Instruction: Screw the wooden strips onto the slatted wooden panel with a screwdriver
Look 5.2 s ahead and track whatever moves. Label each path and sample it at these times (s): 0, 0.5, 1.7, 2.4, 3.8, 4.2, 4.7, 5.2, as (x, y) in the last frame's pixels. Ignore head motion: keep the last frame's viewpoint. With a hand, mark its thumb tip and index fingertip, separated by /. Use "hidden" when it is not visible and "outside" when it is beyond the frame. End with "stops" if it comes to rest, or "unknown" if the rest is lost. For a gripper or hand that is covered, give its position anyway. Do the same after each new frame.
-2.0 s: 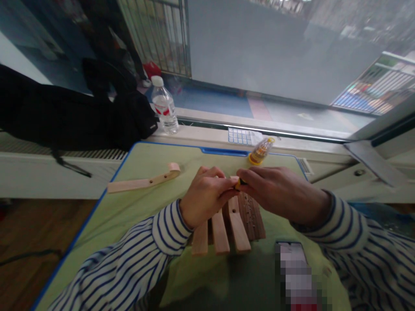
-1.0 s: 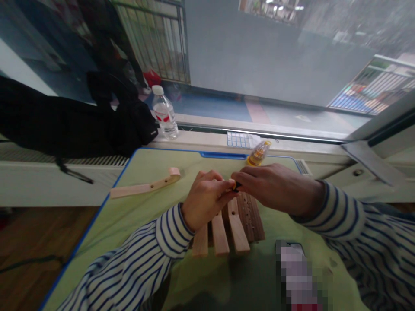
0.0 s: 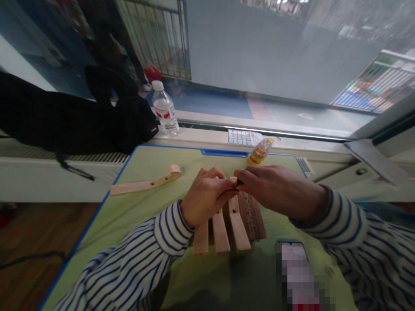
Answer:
yellow and black screwdriver: (238, 184) (239, 182) (267, 186) (288, 211) (271, 219) stops
left hand: (238, 192)/(237, 188) (237, 192)/(237, 187) (232, 188)/(233, 169) (191, 222)/(186, 197) (196, 246)/(200, 232) (172, 242)/(177, 227) (156, 246)/(161, 239) (158, 251)/(167, 243)
right hand: (245, 187)/(244, 189) (245, 188)/(245, 190) (271, 190)/(265, 183) (290, 217)/(287, 209) (263, 233)/(254, 214) (268, 241)/(258, 227) (219, 276)/(213, 276) (183, 272)/(173, 258)

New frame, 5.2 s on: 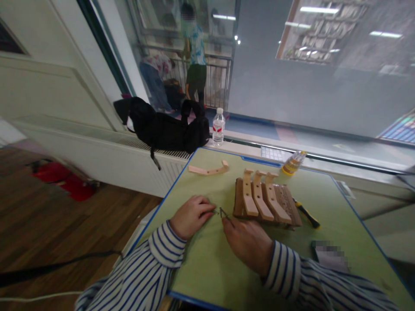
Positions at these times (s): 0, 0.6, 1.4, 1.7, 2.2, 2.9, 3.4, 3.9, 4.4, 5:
small dark screw: (217, 213) (217, 214) (226, 219) (248, 220) (299, 199) (292, 189) (284, 186) (275, 185) (273, 186) hidden
left hand: (213, 213)/(217, 211) (212, 215)/(212, 216) (222, 222)/(224, 220) (228, 217)/(229, 210) (266, 220)/(269, 206) (277, 225)/(280, 210) (283, 218)/(282, 211) (279, 212)/(282, 213) (280, 213)/(284, 212) (283, 214)/(282, 212)
right hand: (232, 229)/(223, 221) (229, 226)/(221, 217) (230, 224)/(226, 224) (254, 226)/(248, 223) (303, 205)/(299, 201) (296, 198)/(290, 195) (288, 198)/(282, 197) (280, 198)/(275, 197) (278, 199)/(274, 201) (275, 203)/(277, 205)

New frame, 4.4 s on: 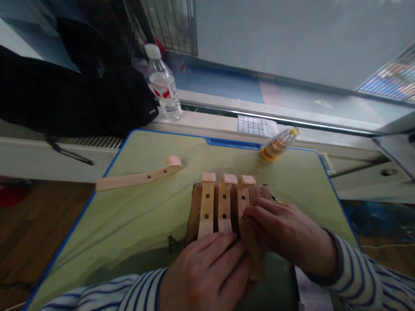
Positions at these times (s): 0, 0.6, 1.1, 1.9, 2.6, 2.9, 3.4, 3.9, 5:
left hand: (254, 278)/(260, 265) (258, 281)/(257, 265) (256, 280)/(256, 264) (257, 277)/(257, 263) (256, 277)/(258, 261) (258, 279)/(258, 261) (256, 276)/(258, 258) (233, 243)/(240, 232) (238, 215)/(247, 212)
right hand: (253, 224)/(248, 225) (249, 229)/(251, 231) (251, 227)/(252, 231) (252, 223)/(248, 222) (252, 225)/(250, 229) (252, 226)/(248, 227) (252, 225)/(245, 216) (309, 228)/(296, 216) (295, 230)/(297, 228)

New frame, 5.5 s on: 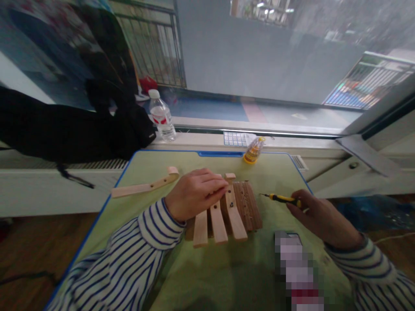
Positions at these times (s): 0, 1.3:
yellow and black screwdriver: (285, 200) (241, 186)
left hand: (226, 191)/(228, 186) (228, 180)/(232, 176)
right hand: (289, 206)/(291, 202) (245, 192)/(238, 177)

